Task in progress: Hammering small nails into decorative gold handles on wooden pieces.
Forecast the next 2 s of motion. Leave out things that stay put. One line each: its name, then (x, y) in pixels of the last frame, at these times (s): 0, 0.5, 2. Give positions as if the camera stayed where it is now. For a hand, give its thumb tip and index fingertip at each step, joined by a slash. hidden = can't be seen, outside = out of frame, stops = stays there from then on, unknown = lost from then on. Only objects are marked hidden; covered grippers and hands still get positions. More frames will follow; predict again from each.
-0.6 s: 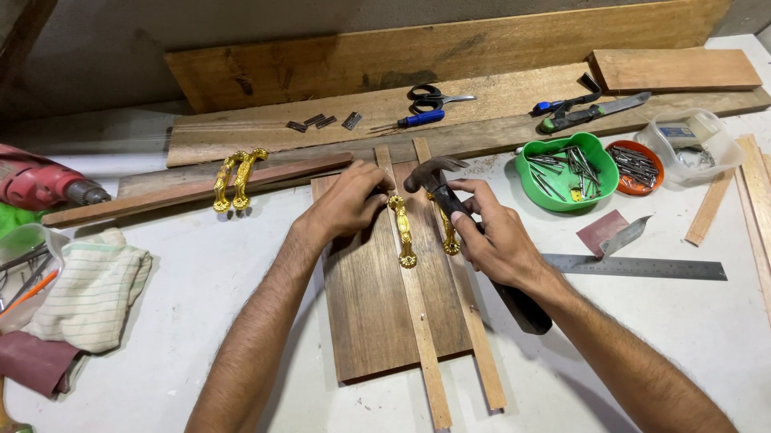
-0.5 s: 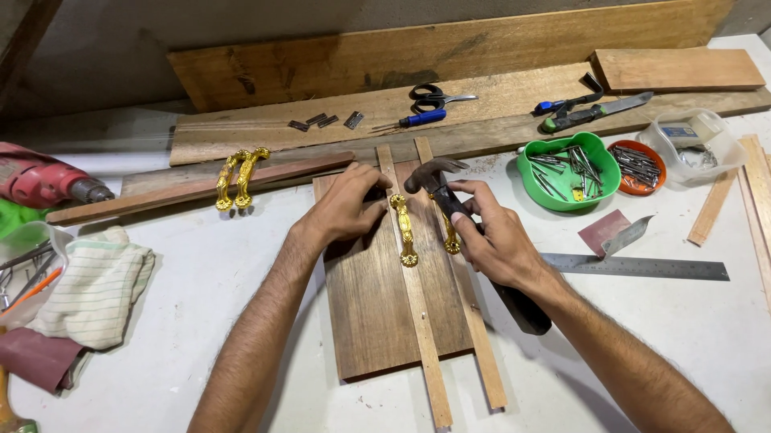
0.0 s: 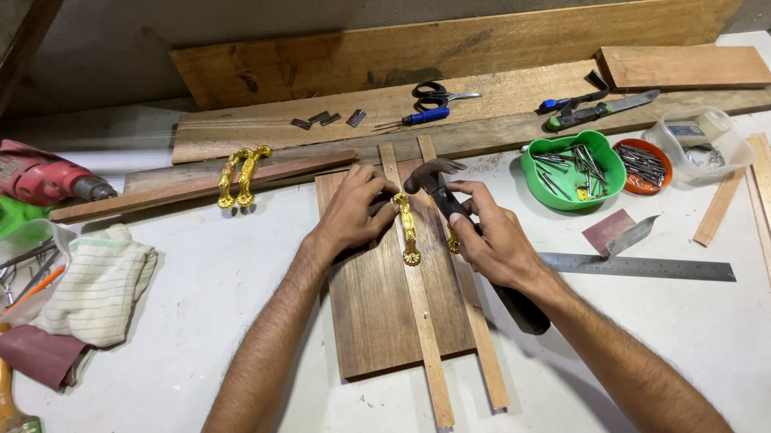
claw hammer with black handle: (476, 243) (470, 243) (550, 266)
left hand: (400, 208)/(395, 194) (400, 210)/(395, 194) (391, 198)/(402, 180)
right hand: (455, 217)/(451, 188) (441, 221)/(436, 198) (517, 235)/(522, 199)

